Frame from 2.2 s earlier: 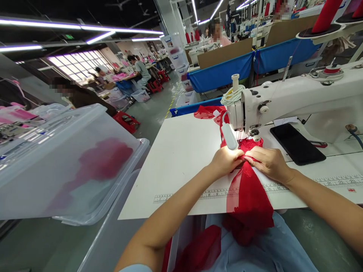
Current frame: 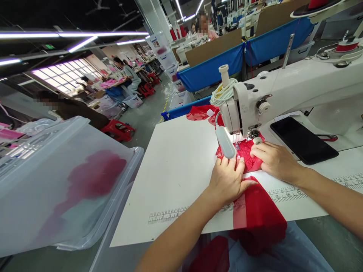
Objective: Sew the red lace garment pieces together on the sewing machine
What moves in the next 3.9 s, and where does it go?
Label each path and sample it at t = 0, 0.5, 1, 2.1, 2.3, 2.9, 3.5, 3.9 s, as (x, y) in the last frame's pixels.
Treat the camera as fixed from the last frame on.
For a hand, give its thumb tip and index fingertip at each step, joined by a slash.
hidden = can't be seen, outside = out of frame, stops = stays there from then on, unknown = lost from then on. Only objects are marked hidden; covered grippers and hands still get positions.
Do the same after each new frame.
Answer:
red lace and mesh piece: (246, 153) (246, 152) (245, 152) (244, 147) stops
red lace and mesh piece: (257, 208) (258, 206) (259, 204) (256, 200) stops
left hand: (256, 182)/(242, 160) (261, 189)/(244, 162) (261, 190)/(245, 161) (261, 185)/(243, 156) (262, 190)/(243, 157) (261, 186)/(242, 156) (260, 185)/(241, 158) (258, 183)/(242, 158)
right hand: (265, 156)/(255, 161) (266, 156)/(255, 160) (265, 155)/(258, 159) (259, 156)/(249, 160) (255, 161)/(247, 163) (252, 159)/(247, 161) stops

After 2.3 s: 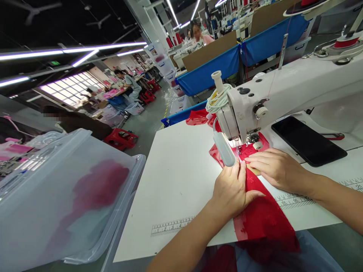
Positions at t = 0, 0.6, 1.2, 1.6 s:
left hand: (266, 197)/(245, 161) (265, 192)/(243, 160) (264, 191)/(243, 162) (262, 189)/(243, 162)

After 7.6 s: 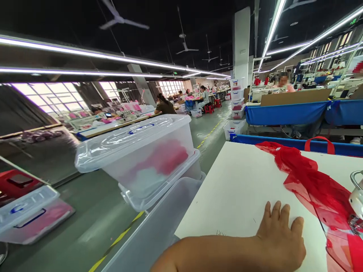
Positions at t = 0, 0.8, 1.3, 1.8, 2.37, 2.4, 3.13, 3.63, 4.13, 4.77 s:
red lace and mesh piece: (347, 253) (347, 253) outside outside outside outside outside outside outside outside
left hand: (307, 239)/(300, 218) outside outside outside outside outside unknown

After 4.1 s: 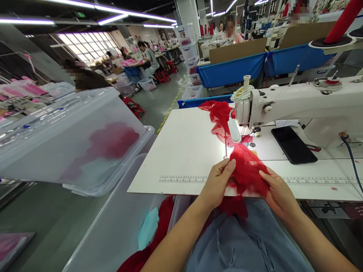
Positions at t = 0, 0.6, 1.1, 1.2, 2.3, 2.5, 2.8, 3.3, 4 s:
red lace and mesh piece: (247, 171) (255, 180) (253, 182) (250, 178) (248, 178) (248, 178) (252, 177) (252, 170) (254, 175)
left hand: (240, 161)/(237, 173) (240, 172)/(241, 183) (242, 193)/(235, 205) (240, 225)/(236, 232) (217, 181)/(218, 184) (226, 173)/(226, 175) (232, 170)/(228, 173) (246, 156)/(241, 159) (237, 158)/(240, 160)
right hand: (254, 169)/(250, 163) (264, 194)/(261, 196) (260, 198)/(257, 185) (266, 206)/(265, 194) unknown

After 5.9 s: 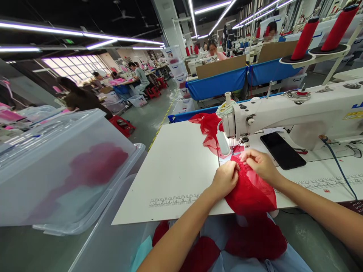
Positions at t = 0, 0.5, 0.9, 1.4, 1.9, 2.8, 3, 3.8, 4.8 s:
red lace and mesh piece: (251, 187) (246, 181) (248, 182) (248, 182) (248, 182) (247, 183) (247, 183) (248, 182) (248, 179)
left hand: (234, 172)/(238, 172) (219, 155)/(221, 159) (234, 168)/(229, 173) (232, 171)/(233, 160) (234, 171)/(232, 161) (233, 169)/(233, 158) (233, 169)/(233, 158) (236, 174)/(234, 158) (239, 181)/(235, 164)
right hand: (248, 158)/(248, 159) (245, 167)/(233, 165) (247, 167)/(234, 166) (249, 165)/(235, 165) (249, 165)/(236, 163) (247, 163)/(236, 163) (247, 163)/(236, 162) (246, 162)/(234, 159) (251, 165)/(239, 165)

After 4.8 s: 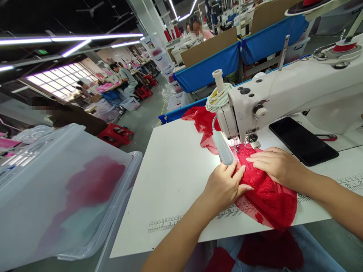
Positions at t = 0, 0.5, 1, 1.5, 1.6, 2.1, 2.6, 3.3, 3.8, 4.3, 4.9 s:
red lace and mesh piece: (264, 189) (263, 188) (261, 185) (260, 186) (261, 186) (261, 186) (260, 185) (257, 178) stops
left hand: (252, 188)/(243, 166) (254, 189)/(243, 164) (250, 181)/(241, 159) (247, 176)/(240, 171) (252, 181)/(244, 165) (257, 192)/(245, 166) (256, 190)/(243, 163) (249, 180)/(240, 157) (248, 175)/(241, 162) (246, 181)/(241, 162) (246, 180)/(240, 162)
right hand: (264, 165)/(248, 166) (264, 164)/(246, 164) (257, 161)/(244, 158) (262, 168)/(254, 176) (262, 167)/(256, 176) (265, 167)/(257, 175) (265, 165)/(255, 171) (266, 161)/(248, 163) (262, 164)/(247, 167) (268, 165)/(245, 166) (270, 164)/(247, 165)

